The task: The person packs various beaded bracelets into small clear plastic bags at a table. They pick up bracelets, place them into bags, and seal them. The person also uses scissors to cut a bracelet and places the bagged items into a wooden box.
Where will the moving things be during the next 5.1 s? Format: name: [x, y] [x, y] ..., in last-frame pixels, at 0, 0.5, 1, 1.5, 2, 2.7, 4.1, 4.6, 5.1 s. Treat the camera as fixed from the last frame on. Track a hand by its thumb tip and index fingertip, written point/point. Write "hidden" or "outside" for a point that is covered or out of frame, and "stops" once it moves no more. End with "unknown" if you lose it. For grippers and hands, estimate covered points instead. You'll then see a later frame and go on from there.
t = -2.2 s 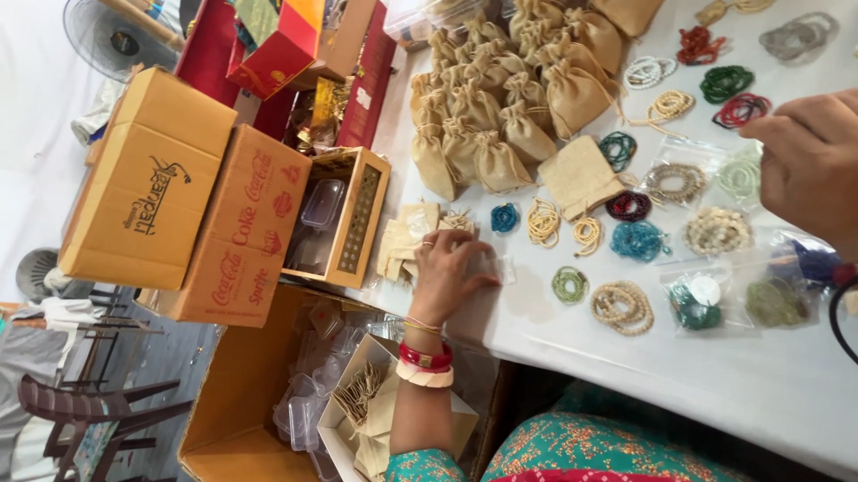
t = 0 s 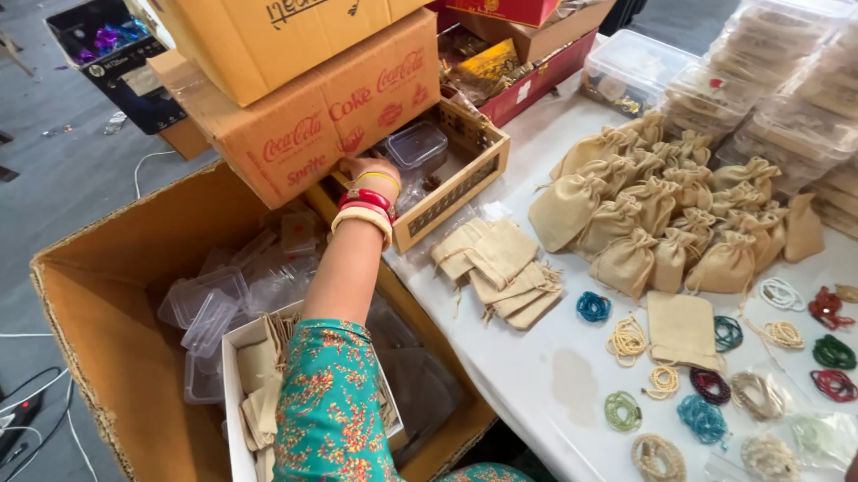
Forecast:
small clear zip bag: hidden hidden hidden hidden hidden [675, 305] outside outside outside
bunch of small clear bags: hidden [403, 160] [420, 187] [423, 185] hidden hidden hidden hidden hidden
left hand: [384, 179]/[374, 153] [394, 158]/[389, 161] [416, 160]/[416, 152] [408, 146]/[401, 126] [437, 203]/[440, 188] [678, 290]/[694, 274] outside outside outside

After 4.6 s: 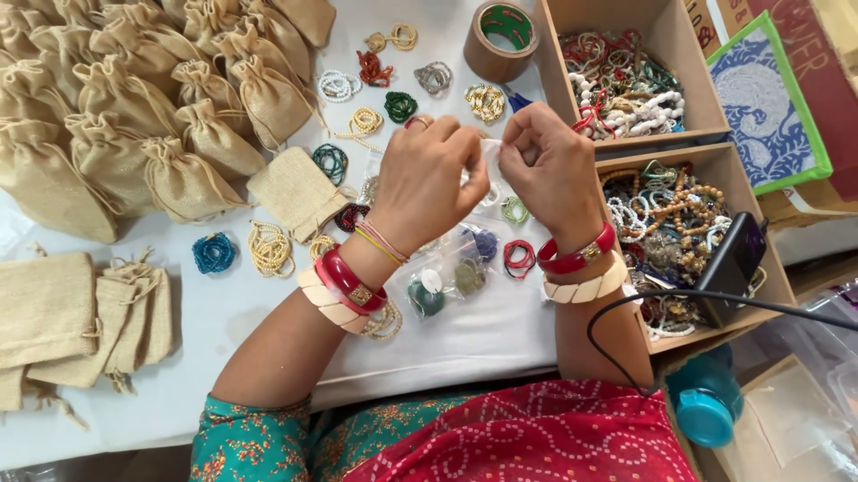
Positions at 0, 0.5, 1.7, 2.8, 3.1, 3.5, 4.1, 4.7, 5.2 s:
small clear zip bag: [491, 161] [483, 152] [428, 120] [465, 164] [458, 161] [453, 146] [462, 146] [456, 157] [444, 153]
peach beaded bracelet: hidden hidden [476, 155] [466, 163] [458, 161] [453, 146] [453, 161] [452, 175] [441, 162]
left hand: [481, 165]/[469, 160] [494, 204]/[483, 112] [433, 138]/[419, 98] [472, 189]/[481, 160] [459, 180]/[477, 157] [456, 151]/[475, 114] [469, 173]/[486, 125] [460, 140]/[470, 101] [441, 130]/[448, 134]
right hand: [504, 146]/[512, 142] [498, 146]/[501, 138] [486, 138]/[470, 129] [476, 144]/[472, 133] [475, 159]/[466, 141] [466, 176]/[469, 147] [466, 158]/[466, 148] [471, 177]/[469, 170] [466, 174]/[470, 166]

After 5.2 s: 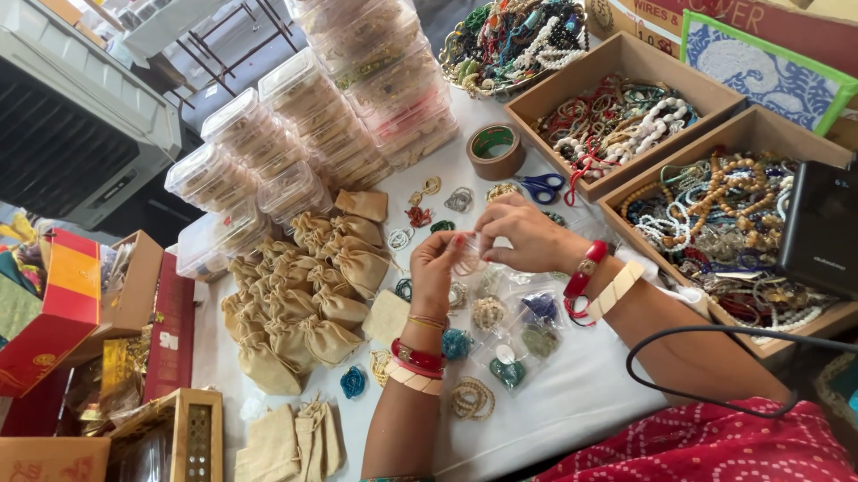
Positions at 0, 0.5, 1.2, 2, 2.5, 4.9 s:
small clear zip bag: [466, 252] [476, 250] [479, 254] [490, 253] [496, 258] [488, 249]
peach beaded bracelet: [465, 260] [479, 254] [482, 258] [493, 258] [498, 263] [490, 249]
left hand: [460, 237]/[467, 237] [476, 245]/[466, 237] [476, 248]/[482, 247] [480, 251]/[471, 247] [483, 260]/[479, 251] outside
right hand: [486, 260]/[487, 253] [488, 233]/[488, 231] stops

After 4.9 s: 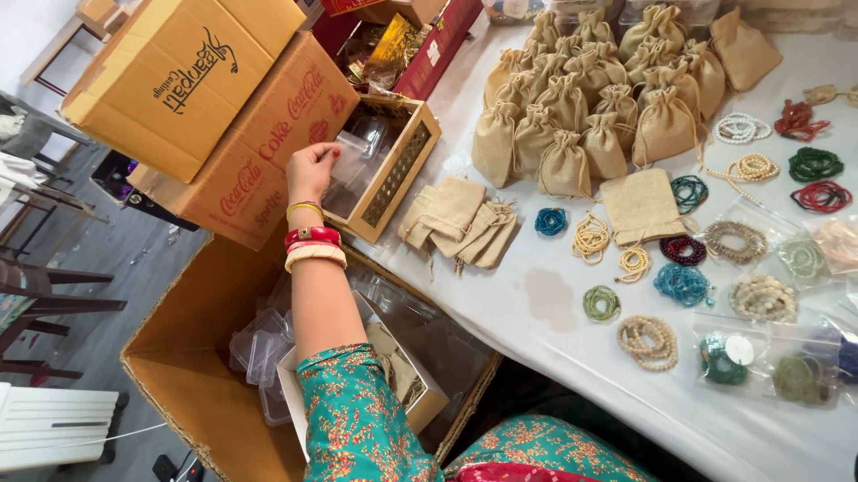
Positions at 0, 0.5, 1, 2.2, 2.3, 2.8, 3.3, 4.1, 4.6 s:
small clear zip bag: [350, 158] [351, 153] [382, 94] [777, 203] [780, 202] [769, 226] [769, 220] [789, 228] [785, 230]
mottled green beaded bracelet: hidden hidden hidden outside outside outside outside outside [788, 215]
left hand: [338, 152]/[337, 150] [338, 139]/[333, 127] [374, 93]/[369, 94] [757, 171]/[748, 190] [764, 178]/[757, 164] [785, 273]/[792, 236] [789, 255]/[775, 223] [804, 272]/[793, 236] [801, 272]/[792, 221]

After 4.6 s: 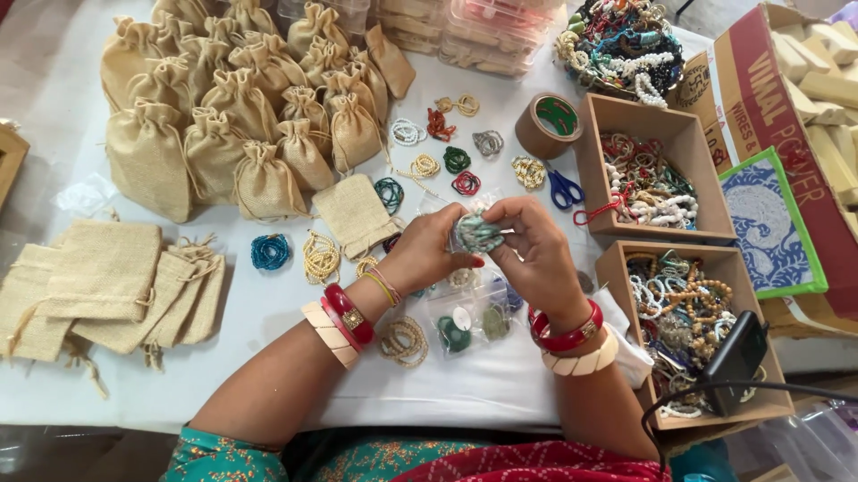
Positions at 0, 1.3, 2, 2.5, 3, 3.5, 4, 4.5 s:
small clear zip bag: [465, 236] [459, 231] [462, 238] [464, 229] [483, 219] [484, 222] [482, 218] [479, 231]
mottled green beaded bracelet: [476, 233] [456, 224] [458, 235] [457, 229] [480, 220] [477, 225] [479, 224] [472, 233]
left hand: [482, 267]/[467, 227] [475, 250]/[465, 214] [480, 258]/[471, 222] [484, 257]/[479, 195] [476, 243]/[483, 205] [479, 239]/[491, 219] [476, 242]/[480, 213] [485, 260]/[484, 223]
right hand: [486, 246]/[490, 213] [449, 275]/[464, 250] [454, 266]/[464, 239] [454, 276]/[458, 246] [479, 230]/[497, 217] [487, 235]/[491, 227] [499, 218]/[504, 209] [491, 247]/[487, 232]

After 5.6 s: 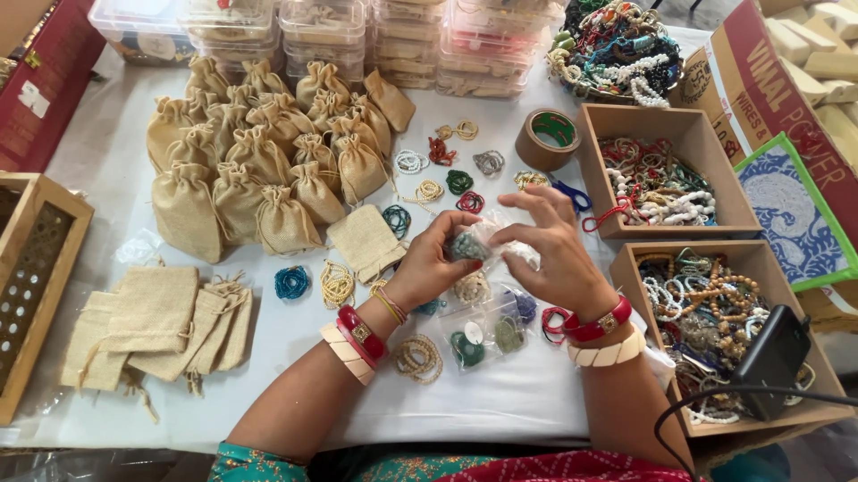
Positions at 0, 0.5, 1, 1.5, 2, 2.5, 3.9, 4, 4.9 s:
left hand: [482, 266]/[478, 224] [478, 264]/[478, 230] [481, 268]/[483, 232] [487, 265]/[487, 254] [481, 264]/[481, 243] [483, 269]/[487, 242] [485, 261]/[476, 240] [484, 262]/[476, 242] [473, 237]/[476, 234]
right hand: [509, 255]/[496, 244] [496, 269]/[497, 248] [498, 272]/[508, 255] [531, 220]/[526, 216] [495, 254]/[490, 231] [512, 251]/[519, 244] [534, 216]/[519, 199] [503, 248]/[496, 216] [541, 201]/[540, 195]

